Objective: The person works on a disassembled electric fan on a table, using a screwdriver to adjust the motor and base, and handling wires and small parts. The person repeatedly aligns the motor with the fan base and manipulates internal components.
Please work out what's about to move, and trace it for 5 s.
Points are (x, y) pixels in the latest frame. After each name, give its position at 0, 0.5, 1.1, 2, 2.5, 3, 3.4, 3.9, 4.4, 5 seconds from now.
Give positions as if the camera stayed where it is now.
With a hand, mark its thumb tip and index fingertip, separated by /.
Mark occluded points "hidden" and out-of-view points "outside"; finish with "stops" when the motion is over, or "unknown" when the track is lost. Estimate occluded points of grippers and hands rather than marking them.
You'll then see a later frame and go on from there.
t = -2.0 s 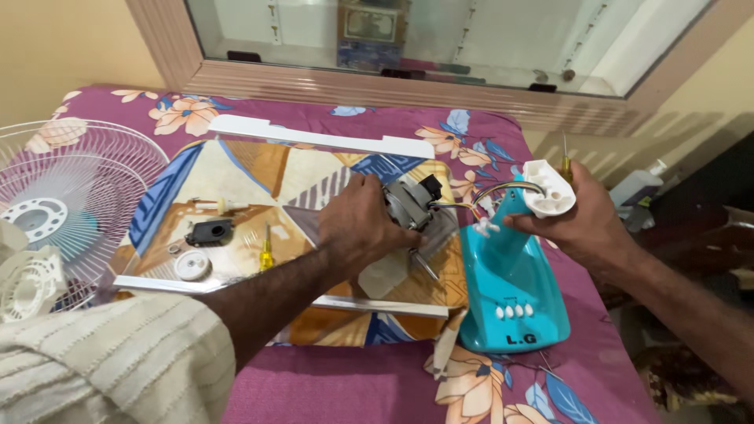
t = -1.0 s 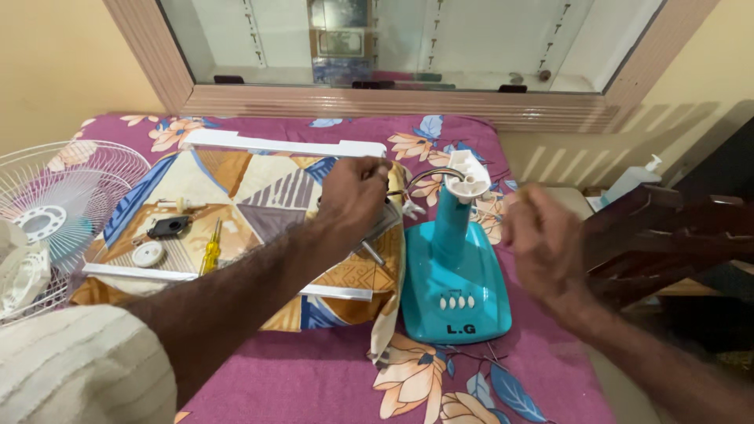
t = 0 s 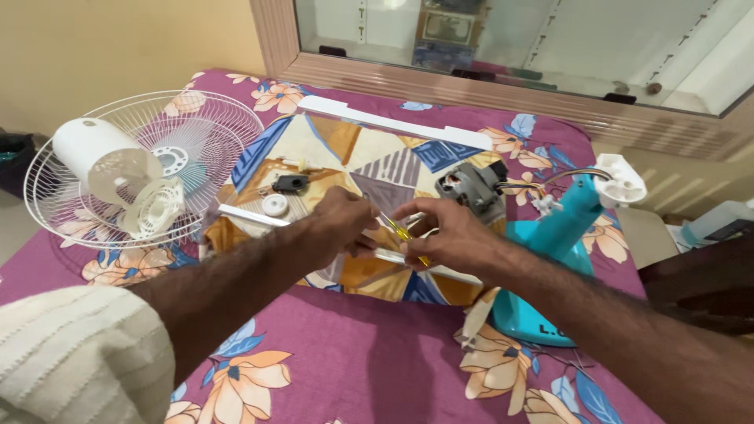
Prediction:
yellow screwdriver: (403, 234) (377, 227) (361, 209) stops
curved metal link arm: (386, 219) (327, 219) (317, 228) (326, 234) (338, 203) (369, 205) (370, 188) hidden hidden hidden
black plastic gearbox cover: (291, 184) (291, 184) (291, 184) (291, 184) (291, 184) (291, 184) (291, 184) (290, 178) (309, 177) (311, 176)
left hand: (375, 209)/(373, 221) (332, 217)/(339, 211) (318, 220)/(329, 210) (323, 218)/(327, 214) (300, 221)/(307, 231) (337, 276)/(340, 277) (287, 217)/(290, 219) (264, 177)/(265, 180) (270, 181)/(271, 182) (269, 180)/(272, 175)
right hand: (405, 248)/(395, 221) (381, 245)/(382, 226) (380, 232)/(379, 226) (327, 267)/(327, 247) (363, 198)/(357, 187) (384, 177)/(380, 182) (353, 156)/(352, 165) (289, 173)/(289, 165) (307, 181)/(310, 175) (308, 163)/(307, 158)

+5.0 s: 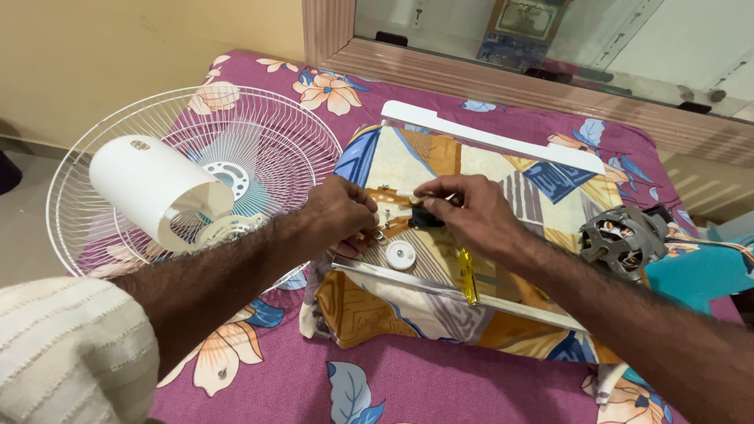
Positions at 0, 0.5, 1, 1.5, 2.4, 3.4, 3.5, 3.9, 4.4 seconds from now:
left hand: (376, 222)/(374, 214) (379, 213)/(373, 216) (389, 210)/(375, 222) (387, 211)/(377, 213) (380, 204)/(383, 204) (512, 291)/(505, 282) (526, 298)/(518, 287) (555, 319)/(548, 303) (582, 343)/(574, 328)
right hand: (430, 206)/(420, 196) (415, 202)/(408, 188) (438, 197)/(432, 170) (449, 205)/(439, 182) (482, 219)/(472, 208) (520, 302)/(503, 290) (533, 308)/(517, 300) (564, 337)/(544, 331) (591, 357)/(571, 345)

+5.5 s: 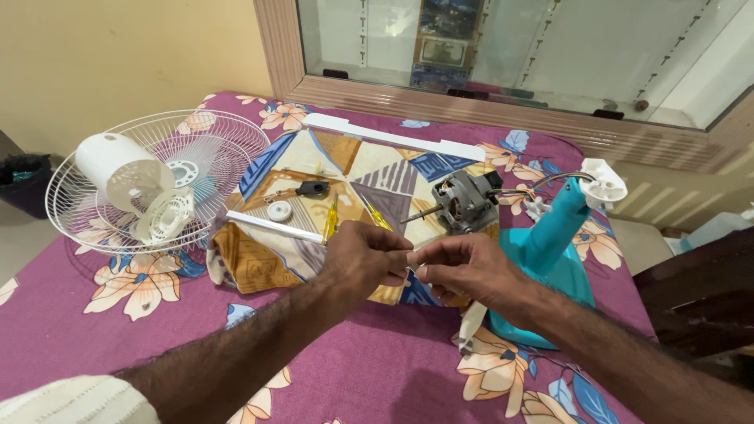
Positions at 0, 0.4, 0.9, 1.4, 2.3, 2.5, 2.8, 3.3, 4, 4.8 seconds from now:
curved metal link arm: hidden hidden (411, 262) hidden hidden hidden (499, 259) (580, 259) (589, 241) (601, 244)
left hand: (411, 255)/(407, 250) (388, 243)/(388, 237) (368, 228)/(366, 223) (360, 225)/(357, 219) (403, 232)/(403, 229) (434, 241)/(433, 238) (477, 249)/(482, 244) (553, 216)/(547, 224) (567, 199)/(572, 200) (581, 189)/(587, 206)
right hand: (423, 272)/(413, 267) (400, 257)/(395, 256) (379, 237)/(378, 233) (369, 236)/(365, 232) (411, 226)/(407, 240) (446, 234)/(441, 248) (491, 240)/(483, 257) (567, 217)/(556, 229) (588, 215)/(593, 198) (612, 205)/(595, 186)

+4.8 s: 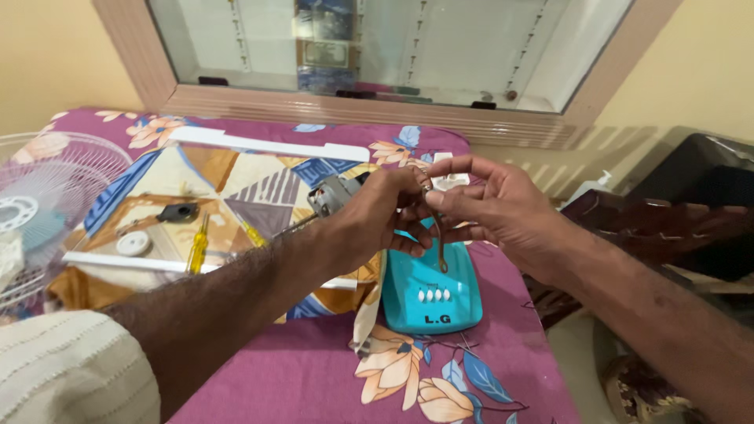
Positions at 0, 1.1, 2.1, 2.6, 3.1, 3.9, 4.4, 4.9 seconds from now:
curved metal link arm: (438, 233) (416, 288) (408, 282) (402, 255) (384, 241) (371, 228) (363, 227) (356, 257)
small metal screw: hidden hidden hidden hidden (424, 228) (400, 199) (376, 196) (369, 203)
left hand: (417, 183)/(424, 199) (397, 251)/(415, 270) (397, 241)/(408, 265) (383, 200)/(405, 228) (363, 196)/(383, 218) (345, 191)/(377, 209) (339, 188)/(365, 207) (361, 209)/(371, 232)
right hand: (436, 196)/(428, 179) (474, 313)/(471, 310) (468, 319)/(465, 321) (444, 248)/(441, 241) (438, 233)/(428, 221) (419, 207)/(394, 189) (399, 201)/(378, 187) (385, 212)/(375, 211)

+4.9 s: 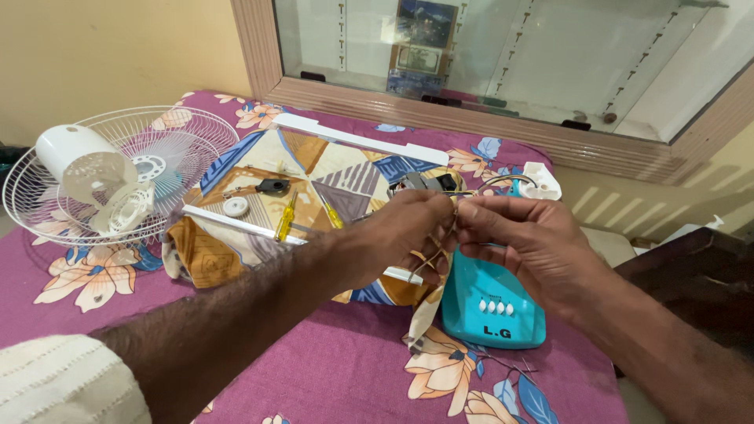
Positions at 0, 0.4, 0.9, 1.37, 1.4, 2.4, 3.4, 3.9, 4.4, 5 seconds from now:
grey fan motor: (418, 185) (418, 185) (418, 185) (418, 185) (418, 185) (418, 185) (418, 185) (437, 202) (428, 205) (387, 198)
teal fan base with neck: (492, 286) (492, 286) (492, 286) (492, 286) (492, 286) (492, 286) (492, 286) (492, 286) (496, 274) (527, 264)
curved metal link arm: (436, 251) (440, 255) (430, 259) (415, 300) (415, 302) (501, 168) (451, 237) (432, 212) hidden hidden
small metal screw: (457, 200) hidden hidden hidden hidden (529, 154) (606, 233) hidden hidden hidden
left hand: (449, 205)/(455, 229) (455, 223)/(451, 239) (451, 224)/(445, 241) (438, 272)/(434, 277) (440, 274)/(438, 281) (497, 167)/(507, 166) (482, 211)/(482, 213) (451, 182)/(456, 192) (441, 226)/(400, 201) (377, 226)/(374, 182)
right hand: (474, 211)/(461, 210) (478, 229)/(464, 225) (486, 252)/(474, 250) (482, 372)/(478, 363) (484, 373)/(479, 363) (549, 157)/(537, 152) (618, 212)/(608, 209) (525, 232)/(540, 240) (507, 231)/(523, 216) (462, 227)/(470, 209)

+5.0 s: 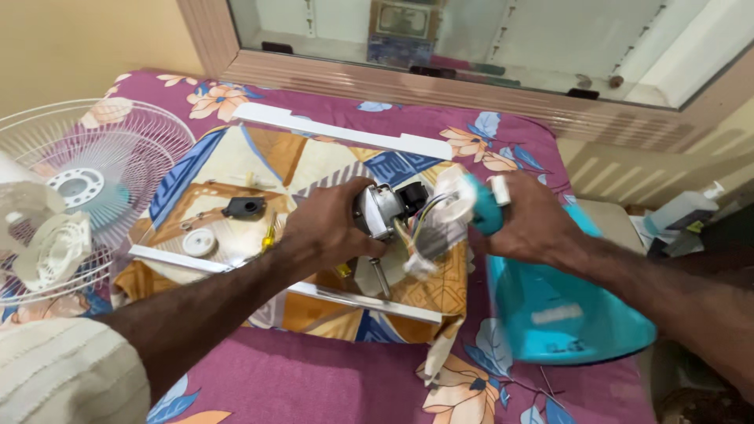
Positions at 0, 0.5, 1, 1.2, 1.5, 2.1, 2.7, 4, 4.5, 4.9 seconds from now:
grey fan motor: (386, 210) (372, 211) (345, 201) (350, 200) (354, 203) (345, 216) (348, 221) (342, 217) stops
teal fan base with neck: (556, 283) (624, 251) (610, 293) (599, 309) (606, 332) (585, 329) (600, 319) (557, 326) (547, 321) (543, 312)
left hand: (381, 254)/(371, 195) (358, 261)/(354, 186) (370, 229)/(301, 194) (366, 228)/(305, 195) (363, 236)/(314, 217) (348, 202)/(319, 231) (348, 193)/(319, 206) (339, 193)/(311, 221) (329, 190)/(312, 223) (336, 189)/(308, 218)
right hand: (480, 245)/(487, 219) (506, 227)/(516, 205) (498, 253)/(504, 233) (499, 261)/(504, 242) (495, 289)/(502, 259) (519, 300)/(484, 295) (478, 307)/(473, 312) (461, 271)/(477, 250) (458, 276)/(459, 238) (458, 286)/(454, 232)

